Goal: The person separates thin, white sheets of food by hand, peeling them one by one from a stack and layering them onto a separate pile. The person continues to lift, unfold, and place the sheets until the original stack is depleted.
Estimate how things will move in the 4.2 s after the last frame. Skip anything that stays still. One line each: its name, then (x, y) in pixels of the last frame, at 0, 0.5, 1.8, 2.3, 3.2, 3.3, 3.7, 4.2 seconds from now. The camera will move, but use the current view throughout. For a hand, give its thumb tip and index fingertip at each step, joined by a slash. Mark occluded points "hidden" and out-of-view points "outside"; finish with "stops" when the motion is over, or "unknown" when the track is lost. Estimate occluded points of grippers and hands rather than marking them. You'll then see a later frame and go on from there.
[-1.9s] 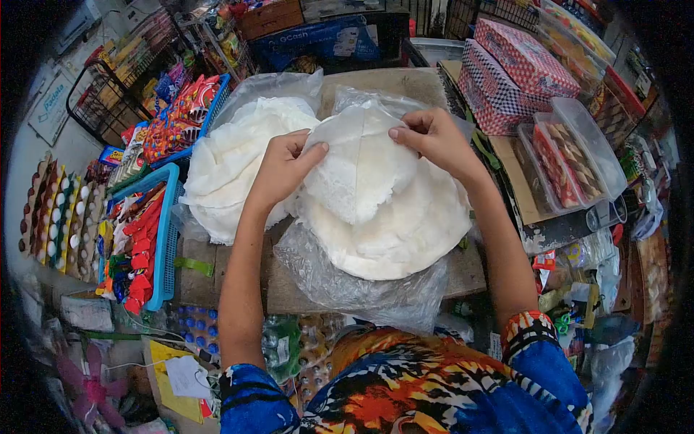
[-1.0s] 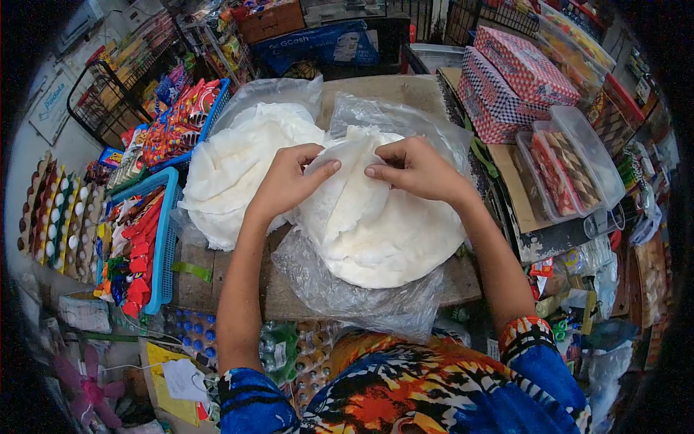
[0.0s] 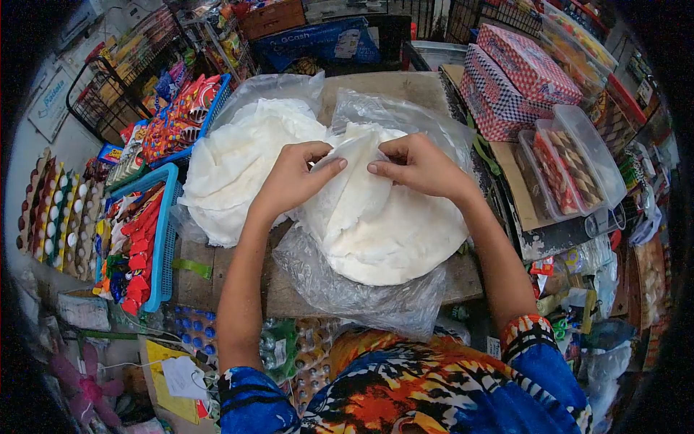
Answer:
thin white wrapper sheet: (349, 184) (349, 186) (348, 194) (346, 198) (375, 187) (362, 182) (356, 191) (379, 154)
left hand: (342, 164)/(331, 163) (345, 169)/(338, 166) (346, 171)/(339, 167) (343, 170)/(337, 167) (296, 148)/(302, 143) (309, 152)/(319, 146) (350, 173)/(348, 148) (282, 125)/(277, 131)
right hand: (374, 169)/(383, 172) (372, 175)/(384, 175) (370, 178)/(386, 178) (370, 181)/(383, 179) (412, 151)/(416, 157) (403, 160)/(406, 159) (373, 154)/(368, 135) (397, 128)/(399, 126)

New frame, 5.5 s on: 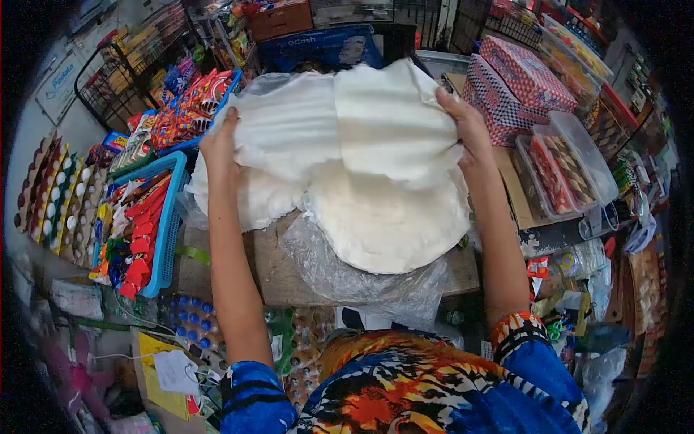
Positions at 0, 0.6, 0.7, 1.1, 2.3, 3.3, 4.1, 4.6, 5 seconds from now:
thin white wrapper sheet: (396, 122) (286, 142) (287, 137) (327, 113) (351, 180) (358, 164) (358, 192) (363, 169) (350, 178)
thin white wrapper sheet: (284, 128) (237, 161) stops
left hand: (237, 110)/(236, 112) (214, 107)/(219, 95) (229, 107)/(237, 92) (257, 124)/(266, 92) (344, 157)/(339, 134) (332, 147)/(321, 145) (353, 164)/(365, 128) (293, 152)/(312, 135) (344, 178)/(353, 134)
right hand: (438, 89)/(428, 96) (282, 79)/(286, 81) (271, 67)/(276, 77) (383, 63)/(383, 56) (363, 163)/(369, 167) (383, 152)/(396, 151) (371, 168)/(373, 156) (417, 151)/(417, 145) (377, 161)/(371, 127)

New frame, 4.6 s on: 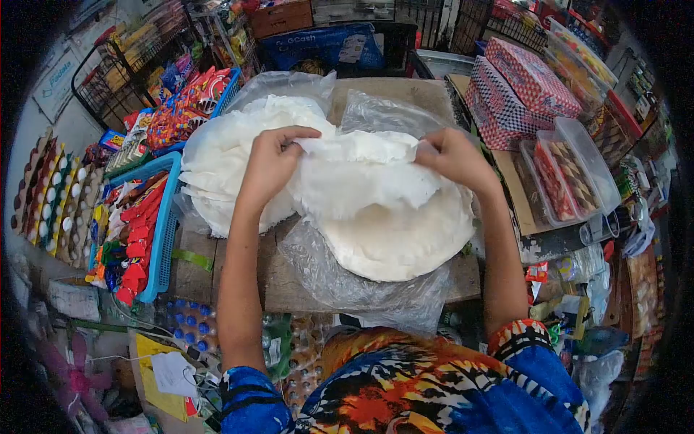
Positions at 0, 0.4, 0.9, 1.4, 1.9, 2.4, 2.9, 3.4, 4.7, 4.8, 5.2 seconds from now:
thin white wrapper sheet: (367, 174) (353, 184) (354, 195) (387, 164) (366, 170) (385, 155) (407, 131) (398, 139) (436, 114) (366, 107) (229, 142)
thin white wrapper sheet: hidden hidden hidden (310, 159) (325, 188) (314, 159) (253, 145) (248, 163) hidden hidden hidden
left hand: (293, 154)/(313, 137) (346, 183)/(357, 137) (344, 154)/(343, 155) (285, 113)/(285, 122) (331, 125)/(337, 126) (308, 129)/(294, 126) (201, 127)/(193, 127) (359, 131)/(359, 115) (204, 99)/(181, 100) (193, 94)/(174, 95) (153, 126)/(165, 123)
right hand: (422, 156)/(422, 149) (381, 166)/(375, 130) (365, 162)/(377, 117) (412, 119)/(415, 101) (397, 135)/(385, 123) (403, 123)/(406, 127) (476, 96)/(472, 101) (423, 108)/(414, 108) (432, 74)/(421, 76) (345, 60)/(340, 65) (249, 71)/(261, 67)

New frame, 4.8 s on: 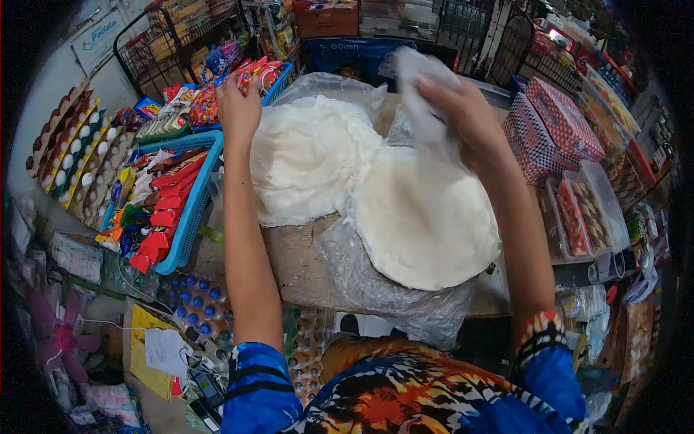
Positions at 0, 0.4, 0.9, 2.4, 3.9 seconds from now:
thin white wrapper sheet: (432, 125) (279, 131) (304, 160) stops
thin white wrapper sheet: (423, 220) (423, 220) (423, 220) (440, 224) (448, 175)
left hand: (254, 77)/(232, 74) (202, 100)/(214, 100) (358, 114)/(361, 110) (455, 210)/(457, 201) (454, 158)/(464, 133)
right hand: (423, 80)/(414, 82) (313, 67)/(323, 67) (462, 177)/(453, 162) (467, 226)/(464, 224) (504, 184)/(534, 142)

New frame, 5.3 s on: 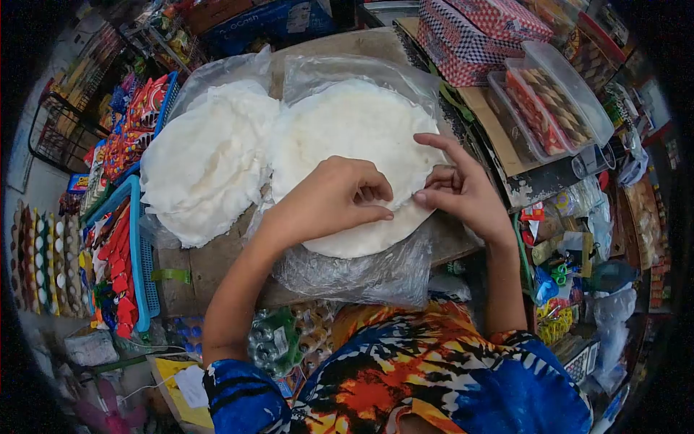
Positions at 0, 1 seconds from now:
right hand: (420, 200)/(416, 143) (405, 209)/(413, 149)

